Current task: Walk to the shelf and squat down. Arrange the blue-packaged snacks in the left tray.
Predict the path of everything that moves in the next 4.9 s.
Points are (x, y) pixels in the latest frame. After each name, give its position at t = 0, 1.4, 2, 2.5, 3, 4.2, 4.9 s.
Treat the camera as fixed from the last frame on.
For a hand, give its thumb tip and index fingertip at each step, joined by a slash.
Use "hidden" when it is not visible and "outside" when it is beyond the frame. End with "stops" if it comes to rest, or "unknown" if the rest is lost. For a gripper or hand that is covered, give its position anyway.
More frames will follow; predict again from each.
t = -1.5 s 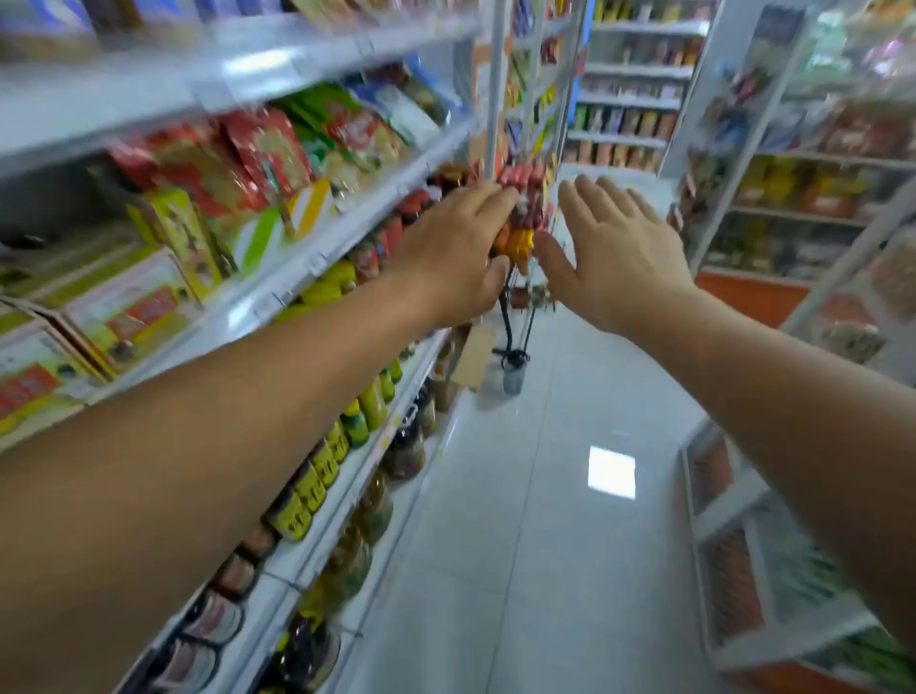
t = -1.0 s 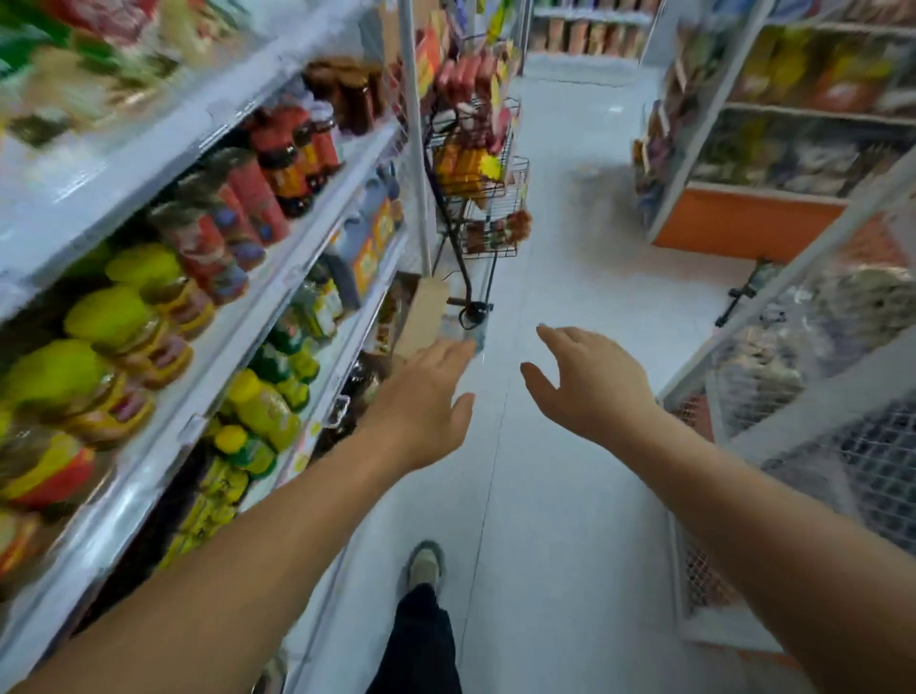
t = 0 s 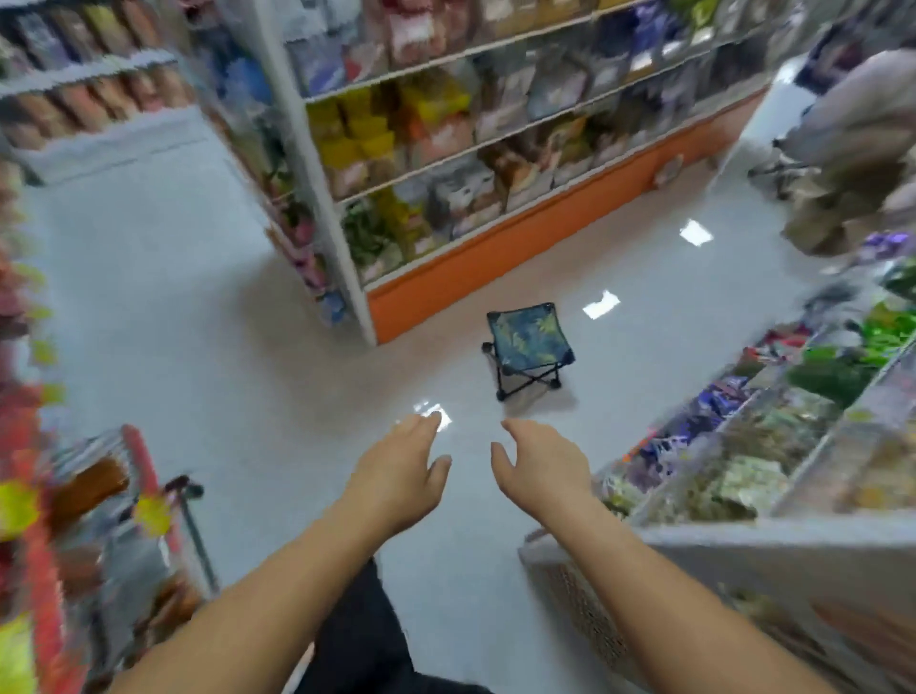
clear plastic snack tray: hidden (793, 330) (793, 330) (691, 372) (681, 375) (684, 405) (684, 436)
left hand: (448, 452)/(437, 405) (757, 318)/(776, 338) (698, 396)/(695, 398) (698, 405)/(699, 401) (696, 381)/(696, 383) (697, 392)/(701, 385) (702, 392)/(712, 384)
right hand: (497, 441)/(505, 426) (788, 330)/(770, 344) (695, 402)/(693, 403) (688, 411)/(676, 413) (688, 395)/(674, 403) (690, 395)/(683, 400) (675, 409)/(683, 404)

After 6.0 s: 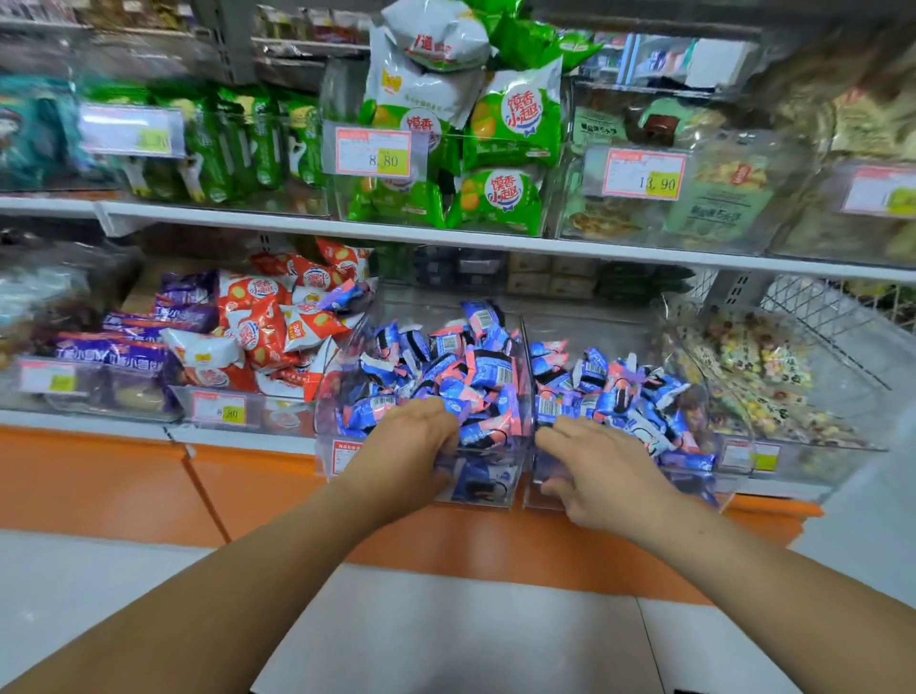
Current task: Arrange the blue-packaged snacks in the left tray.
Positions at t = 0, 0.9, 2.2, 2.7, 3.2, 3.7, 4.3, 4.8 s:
clear plastic snack tray: (618, 415) (611, 433) stops
handful of blue and pink snack packets: hidden (466, 374) (587, 338) hidden hidden hidden hidden hidden
blue and pink snack packet: hidden hidden hidden hidden (431, 357) (430, 302) hidden hidden
blue and pink snack packet: hidden hidden hidden hidden (463, 368) (533, 289) (639, 366) hidden
blue and white snack packet: hidden hidden hidden hidden hidden hidden (637, 434) (677, 390)
left hand: (434, 468)/(440, 458) (466, 414)/(462, 369) (547, 321)/(539, 294) (421, 405)/(427, 374) (435, 390)/(435, 335) (439, 310)/(437, 292) (572, 361)/(571, 320) (588, 439)/(604, 419)
right hand: (539, 482)/(546, 457) (481, 384)/(470, 343) (632, 329)/(634, 313) (497, 372)/(489, 341) (459, 397)/(456, 355) (502, 310)/(527, 283) (665, 370)/(667, 361) (672, 410)/(690, 380)

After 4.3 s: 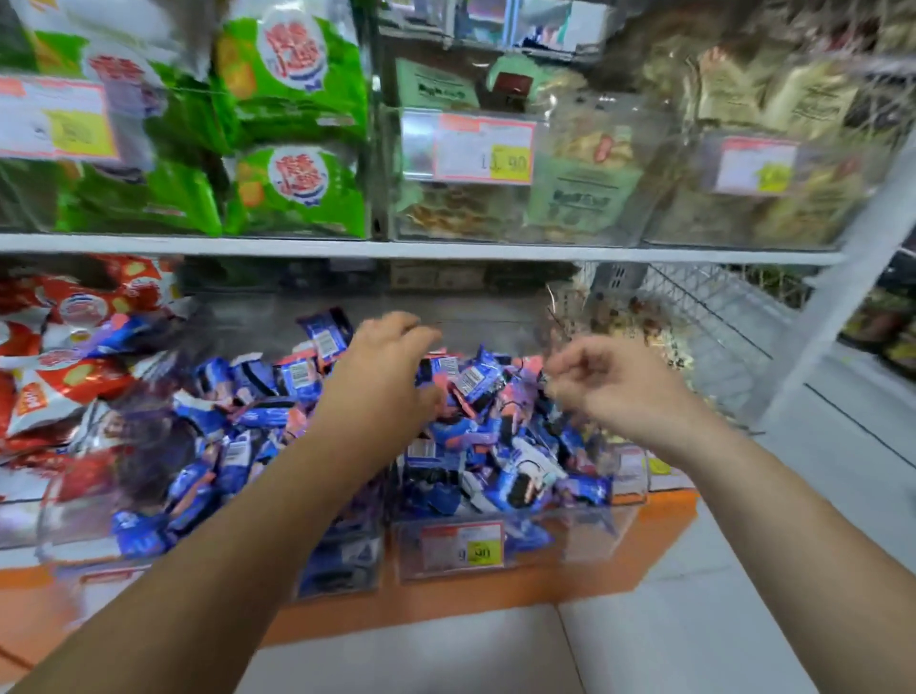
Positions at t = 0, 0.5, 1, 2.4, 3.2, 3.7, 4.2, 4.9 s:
blue and white snack packet: (522, 475) (562, 415) (551, 379) (225, 374) (263, 369) hidden hidden hidden
blue and white snack packet: hidden (484, 479) (479, 388) (173, 399) hidden hidden hidden hidden
blue and pink snack packet: hidden hidden hidden hidden hidden (298, 417) (284, 369) (365, 326)
left hand: (441, 390)/(436, 338) (470, 484)/(489, 451) (450, 348)/(423, 386) (142, 403)/(172, 391) (174, 415)/(208, 387) (257, 465)/(266, 437) (225, 407)/(250, 408) (337, 482)/(328, 467)
right hand: (548, 391)/(548, 381) (560, 436)/(575, 400) (527, 392)/(549, 374) (235, 383)/(223, 353) (267, 361)/(267, 340) (307, 440)/(318, 423) (319, 374)/(324, 363) (376, 349)/(385, 342)

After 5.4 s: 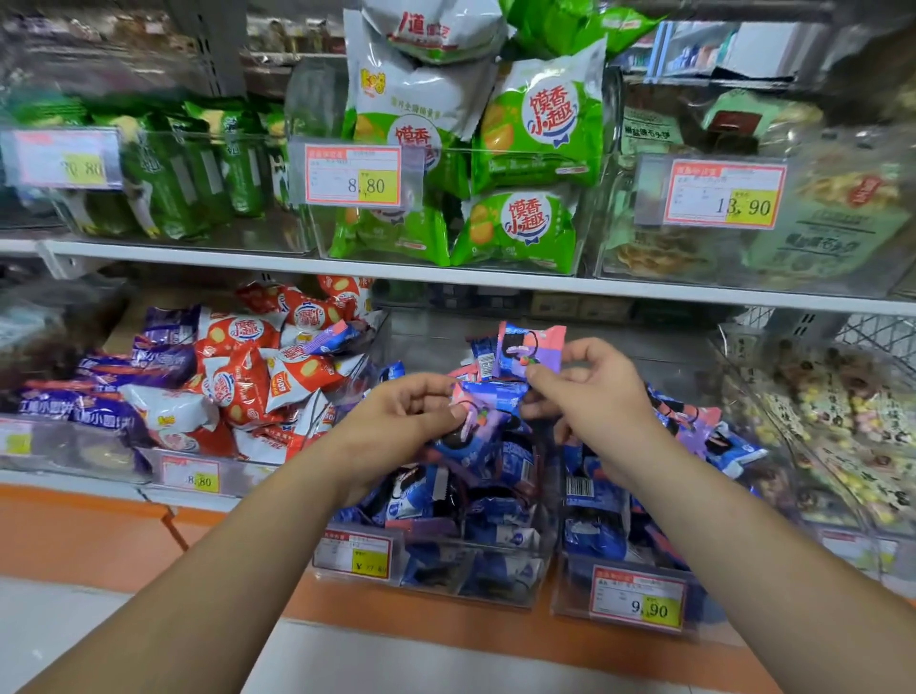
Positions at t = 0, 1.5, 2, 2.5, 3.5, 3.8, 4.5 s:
blue and pink snack packet: (530, 349) (577, 421) hidden hidden hidden hidden hidden
blue and white snack packet: hidden hidden (480, 448) (418, 437) hidden hidden hidden
blue and pink snack packet: hidden hidden (514, 457) (491, 421) hidden hidden hidden
left hand: (464, 413)/(468, 399) (500, 476)/(495, 432) (469, 464)/(461, 452) (411, 402)/(429, 375) (603, 410)/(598, 349) (585, 459)/(600, 454) (613, 506)/(632, 464)
right hand: (534, 365)/(554, 362) (567, 436)/(566, 410) (504, 472)/(499, 450) (483, 426)/(480, 414) (677, 526)/(686, 488) (671, 520)/(679, 485) (698, 544)/(684, 499)

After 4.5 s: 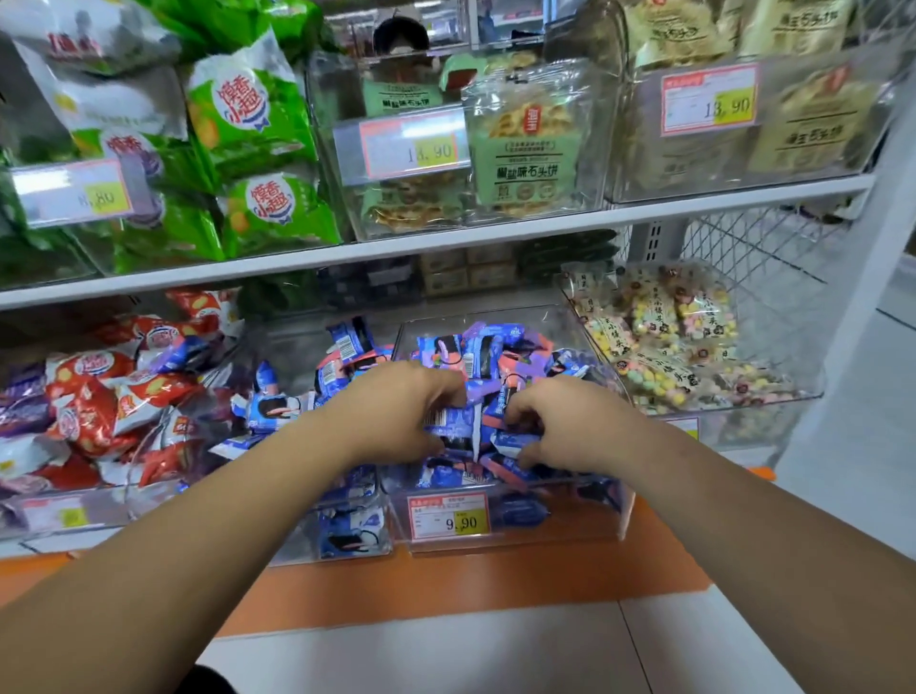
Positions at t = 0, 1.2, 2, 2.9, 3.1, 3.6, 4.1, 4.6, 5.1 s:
blue and white snack packet: (458, 422) (246, 392) (273, 418) (273, 418) (273, 418) hidden hidden hidden hidden
blue and white snack packet: hidden hidden (460, 434) (438, 374) (425, 364) (367, 335) hidden hidden hidden
blue and purple snack packet: hidden hidden hidden (504, 408) (501, 403) (447, 370) (447, 370) (447, 370) hidden
left hand: (439, 444)/(455, 404) (273, 412)/(226, 336) (460, 451)/(469, 418) (431, 383)/(429, 355) (420, 369)/(416, 335) (356, 334)/(335, 289) (349, 407)/(350, 354) (376, 398)/(409, 380) (427, 413)/(462, 383)
right hand: (514, 459)/(507, 424) (360, 372)/(352, 375) (476, 442)/(487, 444) (528, 410)/(522, 404) (524, 405)/(511, 391) (474, 385)/(472, 377) (445, 467)/(439, 431) (478, 414)/(499, 367) (533, 371)/(512, 358)

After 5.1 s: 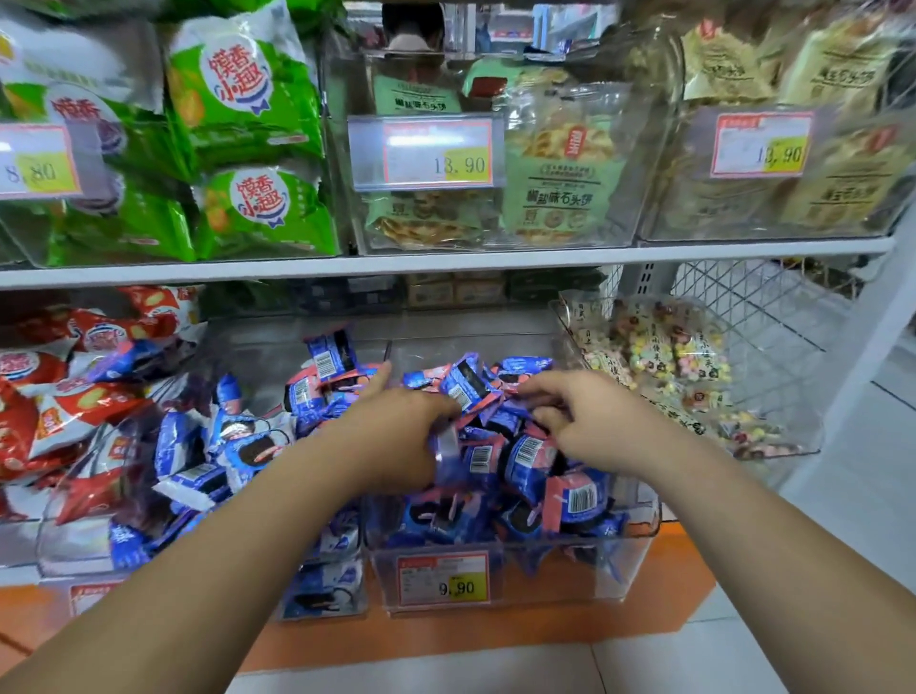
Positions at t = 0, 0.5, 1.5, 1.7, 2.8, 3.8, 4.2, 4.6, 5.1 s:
blue and white snack packet: hidden hidden (541, 392) (541, 392) (592, 350) (606, 353) (532, 353) (388, 365) (302, 432)
blue and white snack packet: hidden hidden hidden hidden hidden (545, 357) (452, 346) (260, 365) (227, 412)
left hand: (417, 450)/(456, 416) (378, 401)/(409, 398) (502, 410)/(506, 418) (498, 357)/(501, 365) (524, 330)/(530, 332) (547, 377)/(527, 355) (453, 382)/(447, 346) (266, 397)/(249, 328) (230, 412)/(211, 353)
right hand: (537, 410)/(513, 393) (462, 426)/(458, 382) (591, 396)/(571, 366) (576, 395)/(563, 368) (606, 353)/(601, 323) (619, 350)/(607, 319) (545, 355)/(532, 310) (392, 365)/(399, 346) (326, 388)/(327, 372)

